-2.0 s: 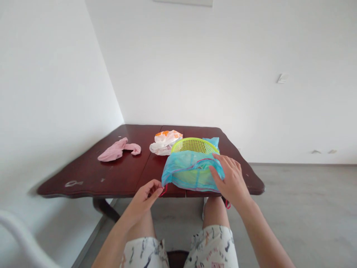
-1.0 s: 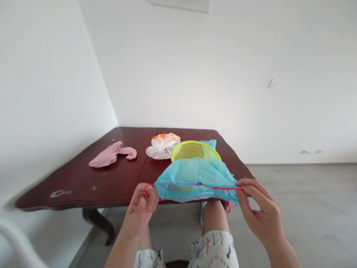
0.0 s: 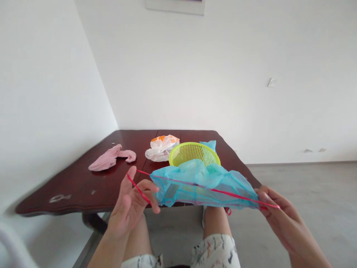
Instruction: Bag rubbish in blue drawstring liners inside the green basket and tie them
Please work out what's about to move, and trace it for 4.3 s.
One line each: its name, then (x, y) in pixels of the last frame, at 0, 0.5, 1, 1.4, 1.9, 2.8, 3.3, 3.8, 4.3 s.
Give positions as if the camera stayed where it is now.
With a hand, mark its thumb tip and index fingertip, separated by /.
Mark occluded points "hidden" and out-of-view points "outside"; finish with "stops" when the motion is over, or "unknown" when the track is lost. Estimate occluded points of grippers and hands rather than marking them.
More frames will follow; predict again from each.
blue drawstring bin liner: (201, 185) (210, 173) (206, 170) (200, 171) (196, 180) (199, 172) (202, 174) (198, 169) (183, 171)
left hand: (126, 199)/(133, 172) (163, 175)/(163, 147) (216, 154)/(215, 122) (214, 144)/(206, 151) (213, 144)/(205, 154) (206, 152)/(205, 153) (193, 178)/(215, 172) (188, 174)/(189, 165) (165, 182)/(164, 184)
right hand: (263, 193)/(263, 208) (269, 180)/(265, 205) (218, 133)/(228, 147) (208, 141)/(199, 118) (206, 147)/(213, 155) (215, 156)/(206, 144) (209, 141)/(208, 149) (228, 145)/(225, 151) (219, 228)/(219, 211)

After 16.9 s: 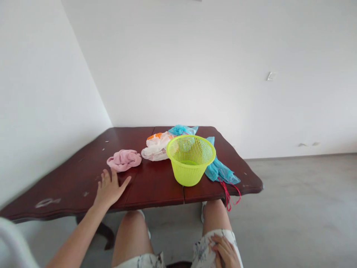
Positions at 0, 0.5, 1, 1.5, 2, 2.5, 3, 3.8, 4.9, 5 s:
blue drawstring bin liner: (219, 168) (219, 168) (219, 168) (219, 168) (219, 168) (219, 168) (216, 173) (209, 198) (201, 110) (196, 109)
left hand: (129, 177)/(111, 170) (128, 179)/(113, 174) (127, 179)/(113, 174) (127, 178)/(114, 174) (126, 178)/(114, 173) (124, 179)/(115, 175) (118, 178)/(118, 178) (189, 220)/(183, 216) (131, 69)/(126, 88) (142, 76)/(134, 81)
right hand: (219, 254)/(211, 252) (220, 257)/(213, 253) (220, 258)/(213, 253) outside/(219, 263) outside (228, 192)/(226, 185) (222, 175)/(225, 181) (229, 207)/(234, 205) unknown

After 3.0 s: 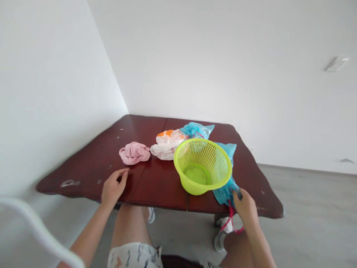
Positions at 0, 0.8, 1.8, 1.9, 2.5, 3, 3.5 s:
blue drawstring bin liner: (228, 186) (216, 230) (224, 121) (219, 127) (222, 151) (230, 183) (227, 143)
left hand: (126, 173)/(128, 171) (188, 264)/(182, 249) (134, 61)/(129, 87) (147, 72)/(136, 80) (176, 88)/(168, 85) (214, 164)/(217, 162) (205, 126)/(200, 116)
right hand: (234, 192)/(236, 199) (239, 246)/(246, 248) unknown

